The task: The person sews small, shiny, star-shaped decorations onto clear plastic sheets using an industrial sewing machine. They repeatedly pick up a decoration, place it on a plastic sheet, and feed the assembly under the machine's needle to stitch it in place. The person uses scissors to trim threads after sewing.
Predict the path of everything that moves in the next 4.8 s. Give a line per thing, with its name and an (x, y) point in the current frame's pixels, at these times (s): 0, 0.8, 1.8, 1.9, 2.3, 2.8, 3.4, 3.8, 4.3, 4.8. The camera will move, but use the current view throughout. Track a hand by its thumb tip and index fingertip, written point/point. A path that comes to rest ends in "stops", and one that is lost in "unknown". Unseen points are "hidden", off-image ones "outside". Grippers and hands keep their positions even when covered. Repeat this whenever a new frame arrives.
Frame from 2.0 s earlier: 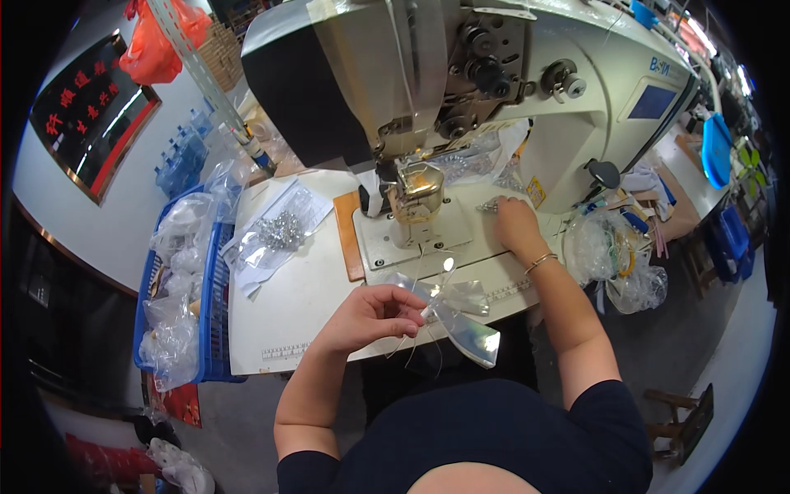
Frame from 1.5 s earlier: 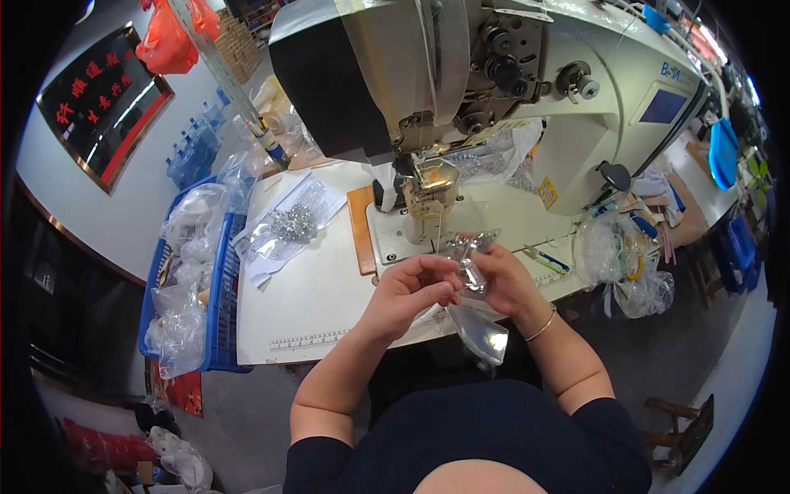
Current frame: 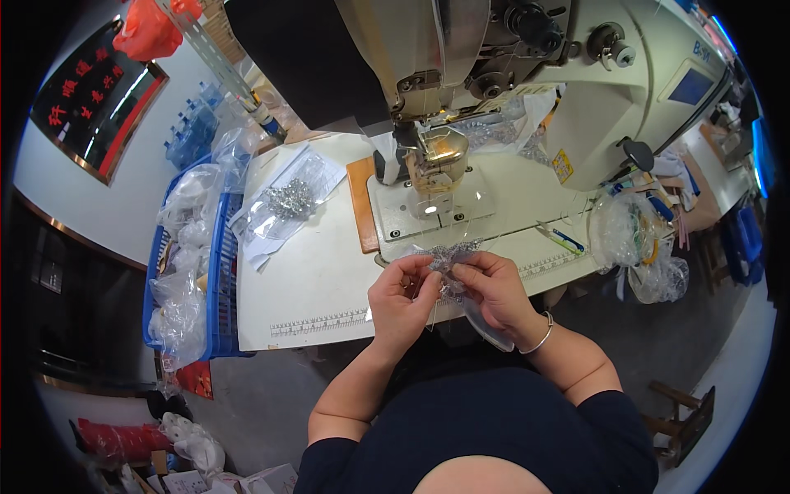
silver rhinestone decoration: (452, 256) (462, 253) (471, 232) (470, 230) (461, 231) (451, 235) (443, 251) (437, 249) (431, 222) (430, 224)
clear plastic sheet: (444, 241) (448, 239) (453, 244) (454, 240) (447, 239) (442, 236) (438, 242) (432, 253) (427, 224) (425, 222)
left hand: (436, 276)/(428, 259) (447, 271)/(435, 253) (457, 274)/(456, 249) (457, 264)/(453, 243) (443, 254)/(441, 244) (431, 253)/(429, 246) (431, 264)/(427, 252) (432, 258)/(425, 252) (427, 234)/(412, 221) (426, 227)/(410, 218)
right hand: (458, 268)/(450, 260) (459, 271)/(457, 256) (465, 252)/(469, 230) (462, 250)/(467, 223) (456, 249)/(458, 219) (450, 253)/(450, 223) (482, 237)/(486, 199) (457, 255)/(460, 243) (449, 223)/(452, 220) (445, 216)/(450, 216)

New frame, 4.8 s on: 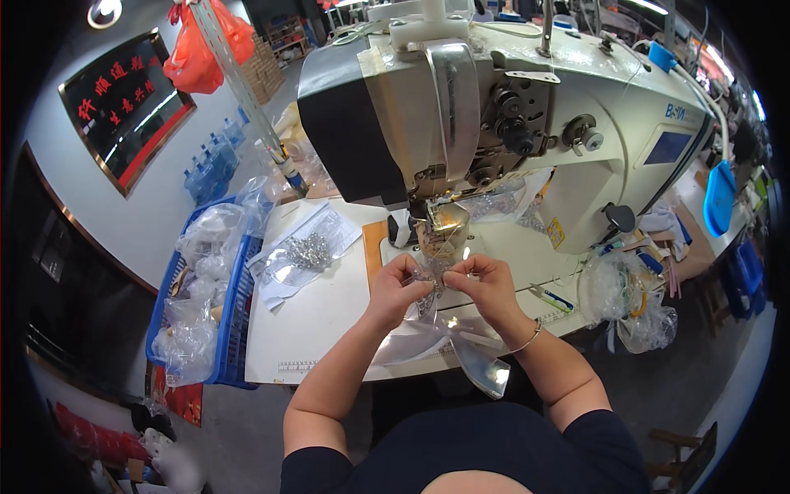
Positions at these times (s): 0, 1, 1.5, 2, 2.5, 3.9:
silver rhinestone decoration: (433, 284) (430, 239) (431, 235) (431, 234) (430, 233) (414, 307)
clear plastic sheet: (430, 282) (420, 246) (420, 242) (420, 240) (419, 238) (414, 304)
left hand: (430, 286)/(416, 278) (422, 231)/(426, 228) (412, 224)/(415, 208) (409, 224)/(414, 209) (411, 224)/(418, 203) (408, 313)/(408, 308)
right hand: (446, 278)/(451, 277) (446, 232)/(452, 237) (441, 220)/(446, 231) (452, 218)/(454, 225) (449, 218)/(451, 224) (477, 277)/(486, 250)

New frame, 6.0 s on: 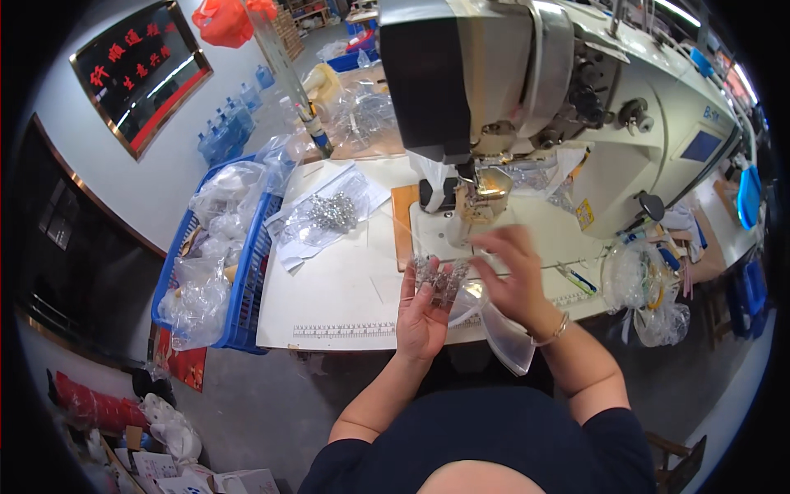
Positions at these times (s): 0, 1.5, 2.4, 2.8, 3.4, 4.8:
silver rhinestone decoration: (441, 280) (432, 289) (438, 294) (442, 297) (444, 298) (452, 326)
clear plastic sheet: (430, 272) (414, 276) (413, 273) (418, 276) (420, 277) (460, 337)
left hand: (423, 285)/(414, 260) (420, 288)/(411, 268) (426, 295)/(417, 272) (414, 286)/(431, 265) unknown
right hand: (477, 255)/(484, 224) (470, 253)/(462, 254) (443, 282)/(439, 258) (436, 273)/(442, 266) (436, 272)/(443, 265) (474, 304)/(442, 256)

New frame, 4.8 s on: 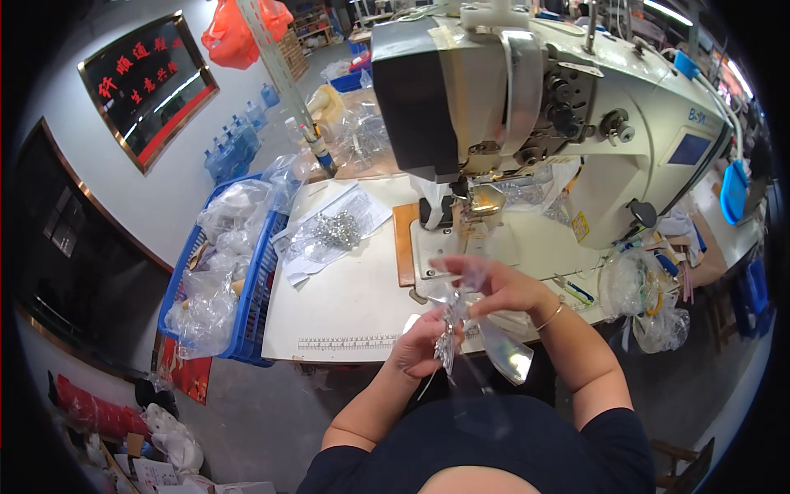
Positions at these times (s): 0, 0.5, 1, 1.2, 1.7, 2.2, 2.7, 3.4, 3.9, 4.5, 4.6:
silver rhinestone decoration: (449, 336) (443, 346) (447, 319) (450, 305) (475, 235) (466, 215) (466, 215) (466, 215) (465, 215) (457, 241) (459, 235)
clear plastic sheet: (457, 346) (440, 352) (440, 323) (444, 311) (454, 230) (447, 215) (447, 216) (447, 214) (446, 216) (446, 239) (443, 234)
left hand: (438, 326)/(458, 313) (436, 342)/(464, 327) (437, 306)/(452, 286) (439, 311)/(450, 272) (459, 228)/(457, 217) (443, 204)/(445, 200) (444, 202)/(446, 194) (444, 198)/(445, 192) (442, 201)/(446, 195) (449, 238)/(447, 227) (449, 229)/(449, 218)
right hand: (470, 314)/(439, 269) (469, 331)/(470, 320) (468, 308)/(475, 305) (471, 300)/(482, 296) (492, 227)/(500, 232) (479, 205)/(488, 213) (477, 196)/(481, 197) (481, 194)/(494, 206) (480, 196)/(494, 209) (540, 245)/(538, 246) (554, 253)/(559, 246)

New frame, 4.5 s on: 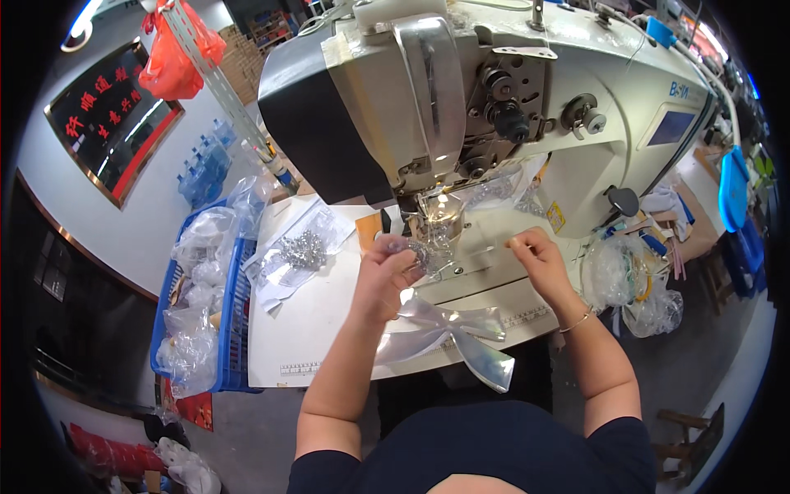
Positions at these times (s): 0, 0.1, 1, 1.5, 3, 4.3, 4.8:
silver rhinestone decoration: (417, 256) (419, 249) (457, 337) (440, 363) (418, 317) (414, 319) (415, 326)
clear plastic sheet: (405, 256) (401, 250) (439, 345) (424, 371) (421, 354) (418, 330) (419, 344)
small thread scissors: hidden hidden (539, 287) (463, 358) (507, 324) (422, 320) (465, 305)
left hand: (408, 254)/(405, 242) (406, 244)/(406, 233) (442, 343)/(437, 333) (421, 361)/(418, 347) (409, 353)/(429, 328) (412, 350)/(420, 340) (417, 355)/(421, 339)
right hand: (510, 246)/(509, 247) (527, 252)/(532, 243) (531, 296)/(529, 281) (463, 360)/(463, 345) (506, 329)/(511, 307) (441, 327)/(439, 318) (461, 308)/(461, 297)

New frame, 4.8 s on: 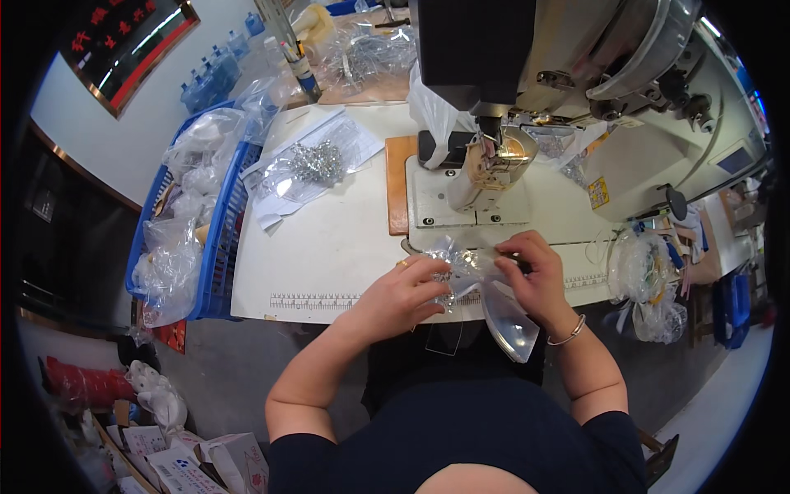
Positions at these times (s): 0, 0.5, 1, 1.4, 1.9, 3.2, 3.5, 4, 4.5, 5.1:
silver rhinestone decoration: (444, 272) (449, 268) (448, 270) (446, 274) hidden (319, 163) hidden hidden hidden hidden
clear plastic sheet: (446, 293) (441, 293) (437, 292) (438, 295) hidden (306, 174) hidden hidden hidden hidden
small thread scissors: (516, 259) (499, 287) (461, 286) (450, 277) (453, 280) (565, 257) (554, 240) (563, 252) (570, 195) (606, 262)
left hand: (439, 305)/(450, 287) (435, 277)/(444, 266) (428, 267)/(438, 265) (424, 266)/(440, 266) unknown
right hand: (500, 261)/(502, 248) (499, 296)/(505, 283) (463, 292)/(469, 283) (458, 289)/(465, 283) (459, 288)/(465, 280) (563, 261)/(571, 254) (546, 242)/(556, 230) (572, 262)/(574, 257) (537, 212)/(522, 205) (601, 273)/(614, 242)

